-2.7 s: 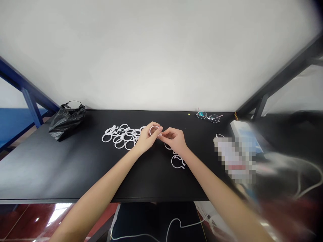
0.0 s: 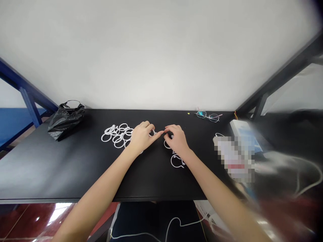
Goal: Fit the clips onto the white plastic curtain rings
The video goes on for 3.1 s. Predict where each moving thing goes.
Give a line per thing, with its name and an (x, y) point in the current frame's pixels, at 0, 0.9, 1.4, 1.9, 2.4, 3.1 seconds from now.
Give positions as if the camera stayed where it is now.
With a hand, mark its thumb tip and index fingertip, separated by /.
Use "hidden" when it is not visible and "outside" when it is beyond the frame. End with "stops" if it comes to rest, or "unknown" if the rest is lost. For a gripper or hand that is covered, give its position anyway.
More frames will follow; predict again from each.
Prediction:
left hand: (161, 131)/(154, 132) (158, 133)/(153, 132) (161, 132)/(158, 133) (167, 141)/(166, 145) (169, 147)/(167, 150) (167, 143)/(167, 145)
right hand: (167, 134)/(164, 133) (167, 136)/(163, 136) (170, 140)/(165, 138) (168, 141)/(166, 139) (172, 139)/(169, 136) (172, 134)/(171, 133)

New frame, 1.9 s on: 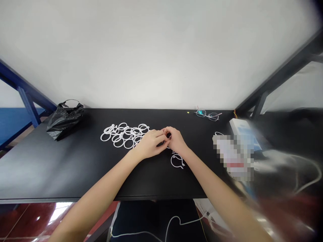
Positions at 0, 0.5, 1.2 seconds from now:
right hand: (167, 140)/(166, 138) (171, 138)/(169, 135) (172, 133)/(171, 132)

